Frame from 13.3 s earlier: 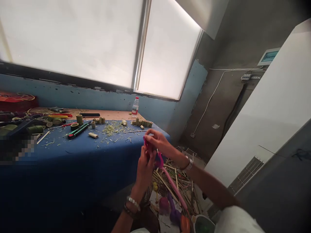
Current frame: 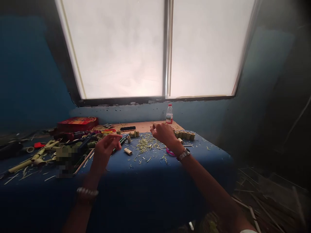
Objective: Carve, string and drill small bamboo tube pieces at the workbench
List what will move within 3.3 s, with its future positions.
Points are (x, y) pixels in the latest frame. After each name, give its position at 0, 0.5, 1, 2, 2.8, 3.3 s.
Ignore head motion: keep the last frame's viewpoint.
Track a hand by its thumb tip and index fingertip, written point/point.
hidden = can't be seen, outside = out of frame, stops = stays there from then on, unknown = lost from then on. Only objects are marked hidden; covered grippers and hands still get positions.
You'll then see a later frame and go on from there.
short green bamboo tube: (118, 134) (118, 134) (118, 134) (125, 128) (126, 131) (126, 131)
left hand: (119, 137)/(120, 138) (113, 130)/(114, 127) (114, 132)/(115, 128) (122, 129)/(122, 125) (124, 133)/(123, 128) (128, 135)/(124, 131)
right hand: (152, 126)/(154, 130) (136, 134)/(134, 133) (136, 140)/(127, 136) (127, 135)/(129, 133) stops

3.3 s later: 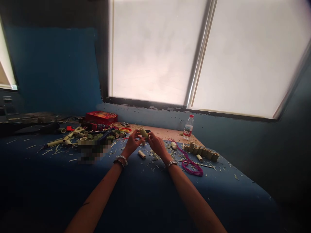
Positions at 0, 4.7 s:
short green bamboo tube: (144, 133) (149, 162)
left hand: (146, 137)/(143, 132) (147, 158)/(149, 156)
right hand: (146, 137)/(146, 136) outside/(151, 230)

